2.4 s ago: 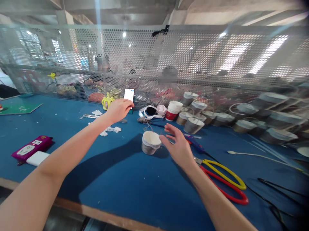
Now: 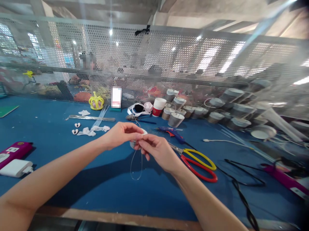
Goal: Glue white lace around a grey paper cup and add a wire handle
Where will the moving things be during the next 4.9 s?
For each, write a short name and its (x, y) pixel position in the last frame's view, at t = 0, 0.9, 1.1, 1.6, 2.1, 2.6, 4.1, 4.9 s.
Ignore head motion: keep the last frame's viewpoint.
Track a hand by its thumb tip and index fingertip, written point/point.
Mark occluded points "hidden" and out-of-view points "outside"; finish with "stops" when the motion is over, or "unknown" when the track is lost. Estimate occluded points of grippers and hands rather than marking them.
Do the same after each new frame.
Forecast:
thin silver wire: (137, 166) (141, 160) (144, 161) (144, 161) (145, 157) (140, 139) (134, 132) (134, 127)
left hand: (142, 135)/(142, 134) (147, 132)/(142, 133) (146, 131)/(142, 132) (147, 131)/(142, 132) (142, 124)/(138, 126) (133, 116)/(130, 118) (125, 110)/(123, 112) (124, 109)/(122, 110)
right hand: (138, 141)/(136, 144) (140, 137)/(141, 143) (141, 137)/(140, 142) (142, 137)/(141, 142) (143, 139)/(137, 144) (139, 140)/(141, 147) stops

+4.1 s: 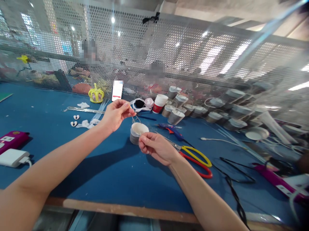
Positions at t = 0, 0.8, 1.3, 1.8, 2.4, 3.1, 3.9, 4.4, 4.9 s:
left hand: (129, 104)/(127, 106) (127, 102)/(125, 104) (126, 102)/(124, 104) (131, 102)/(127, 103) (133, 101)/(129, 103) (136, 105)/(139, 106) (139, 109)/(141, 113) (144, 115)/(144, 119) (141, 134)/(145, 140)

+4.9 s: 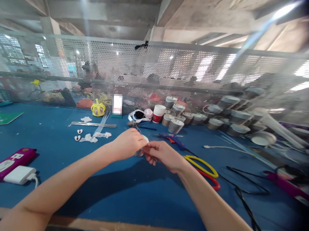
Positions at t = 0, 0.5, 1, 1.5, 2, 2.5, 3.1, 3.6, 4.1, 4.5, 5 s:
thin silver wire: (136, 134) (136, 128) (135, 127) (133, 123) (147, 129) (152, 132) (150, 135) (148, 137) (147, 138) (147, 138) (129, 143)
dark blue-handled pliers: (146, 128) (146, 128) (143, 118) (147, 104) hidden (157, 135) (158, 137) (157, 139) (157, 141) stops
left hand: (140, 146)/(144, 152) (132, 130)/(133, 134) (128, 126)/(130, 130) (125, 117)/(127, 121) (143, 131)/(144, 138) (144, 134)/(144, 141) (143, 138)/(149, 141) (140, 141)/(147, 144) (138, 141)/(145, 145) (138, 140)/(145, 144) (142, 138)/(145, 142)
right hand: (141, 149)/(144, 155) (143, 125)/(143, 123) (146, 119)/(146, 116) (160, 107)/(160, 110) (152, 134)/(150, 132) (155, 140)/(153, 133) (154, 143)/(154, 133) (153, 144)/(154, 134) (154, 145)/(153, 136) (154, 146)/(154, 139) (153, 145)/(154, 140)

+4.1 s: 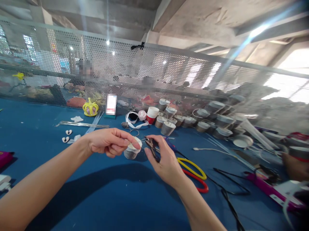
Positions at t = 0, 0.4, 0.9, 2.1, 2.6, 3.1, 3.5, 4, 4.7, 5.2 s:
thin silver wire: (141, 141) (140, 141) (121, 146) (135, 136) hidden hidden hidden hidden hidden hidden
dark blue-handled pliers: (154, 149) (153, 148) (151, 147) (147, 145) (146, 145) (146, 147) stops
left hand: (131, 144)/(138, 149) (130, 143)/(138, 147) (135, 140)/(138, 145) (138, 137)/(137, 141) (135, 137)/(138, 139) (134, 138)/(136, 138) (134, 138)/(137, 139) (134, 138)/(136, 140) (137, 138)/(139, 141) (137, 138)/(139, 142)
right hand: (147, 148)/(147, 138) (147, 149)/(147, 141) (146, 147)/(147, 143) (143, 148)/(144, 142) (142, 148)/(143, 143) (141, 149)/(141, 145) (142, 149)/(142, 147) (141, 148)/(141, 146) (142, 147)/(142, 148) (141, 147)/(142, 148)

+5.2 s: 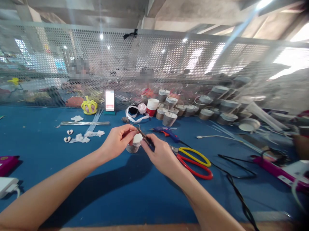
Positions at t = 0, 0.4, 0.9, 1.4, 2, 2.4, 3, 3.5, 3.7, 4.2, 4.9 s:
thin silver wire: hidden (116, 146) (110, 157) (120, 164) (94, 143) (117, 166) (123, 166) (129, 166) (123, 162) (110, 152) (129, 154)
left hand: (136, 132)/(138, 136) (134, 131)/(135, 139) (132, 139)/(132, 144) (135, 142)/(130, 142) (128, 132)/(129, 136) (131, 138)/(133, 142) (128, 132)/(128, 136) (135, 142)/(131, 146) (127, 132)/(125, 138) (132, 137)/(128, 144) (133, 140)/(129, 142)
right hand: (141, 141)/(143, 142) (141, 141)/(142, 143) (139, 146)/(138, 146) (139, 146)/(139, 148) (138, 142)/(138, 145) (136, 144)/(136, 148) (139, 143)/(139, 146) (137, 144)/(137, 146) (138, 143)/(138, 146) (137, 145)/(136, 148) (135, 145)/(136, 147)

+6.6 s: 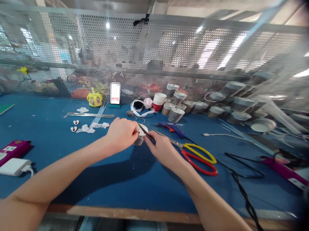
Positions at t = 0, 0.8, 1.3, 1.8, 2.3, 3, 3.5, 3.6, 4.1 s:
thin silver wire: hidden (120, 139) (125, 142) (130, 146) (135, 150) (131, 146) (126, 146) (137, 148) (128, 143)
left hand: (136, 131)/(132, 134) (141, 130)/(140, 136) (135, 131)/(132, 135) (139, 136)/(133, 138) (143, 139)/(135, 142) (139, 134)/(132, 135) (140, 131)/(137, 140) (143, 135)/(135, 140) (138, 131)/(137, 139)

